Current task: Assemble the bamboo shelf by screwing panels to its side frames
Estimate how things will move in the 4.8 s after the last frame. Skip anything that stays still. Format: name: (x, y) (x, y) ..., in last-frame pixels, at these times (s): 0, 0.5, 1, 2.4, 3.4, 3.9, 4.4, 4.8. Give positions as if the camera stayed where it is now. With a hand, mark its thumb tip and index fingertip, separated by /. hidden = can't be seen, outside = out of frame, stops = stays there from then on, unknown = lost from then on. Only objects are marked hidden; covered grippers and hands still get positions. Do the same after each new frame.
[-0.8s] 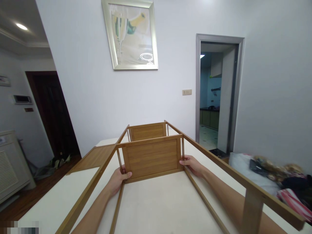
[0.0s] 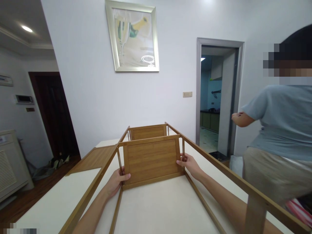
left hand: (131, 174)/(133, 166) (131, 173)/(132, 165) (129, 168)/(131, 161) (130, 171)/(128, 169) (130, 168)/(129, 167) (129, 169)/(128, 171) (130, 169)/(127, 170) (131, 166)/(130, 165)
right hand: (176, 160)/(178, 156) (178, 161)/(178, 148) (179, 159)/(175, 156) (177, 159)/(178, 160) (176, 164)/(177, 165) (178, 164)/(176, 163) (188, 147)/(180, 146) (189, 144)/(180, 146)

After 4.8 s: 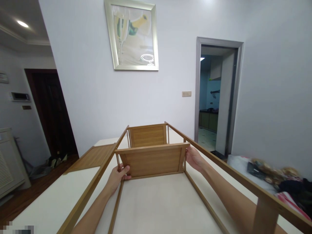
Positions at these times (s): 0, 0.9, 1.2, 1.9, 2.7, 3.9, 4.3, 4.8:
left hand: (130, 165)/(129, 164) (131, 164)/(129, 166) (132, 173)/(131, 168) (131, 176)/(130, 171) (129, 171)/(125, 176) (129, 176)/(129, 172) (128, 177)/(128, 170) (127, 180)/(124, 179)
right hand: (188, 143)/(179, 145) (177, 159)/(177, 156) (178, 164)/(177, 160) (179, 165)/(176, 161) (179, 170)/(178, 168) stops

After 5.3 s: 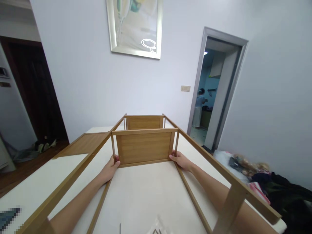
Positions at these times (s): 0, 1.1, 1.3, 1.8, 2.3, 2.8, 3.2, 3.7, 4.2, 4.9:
small metal screw: hidden hidden hidden hidden hidden hidden (156, 217) (133, 177) (117, 149) (106, 131)
left hand: (121, 160)/(119, 159) (121, 160)/(116, 154) (118, 158)/(112, 162) outside/(160, 226) outside/(161, 232) outside/(157, 230) (153, 226)/(156, 222) (134, 159)/(132, 161) (115, 150)/(118, 149) (105, 131)/(104, 131)

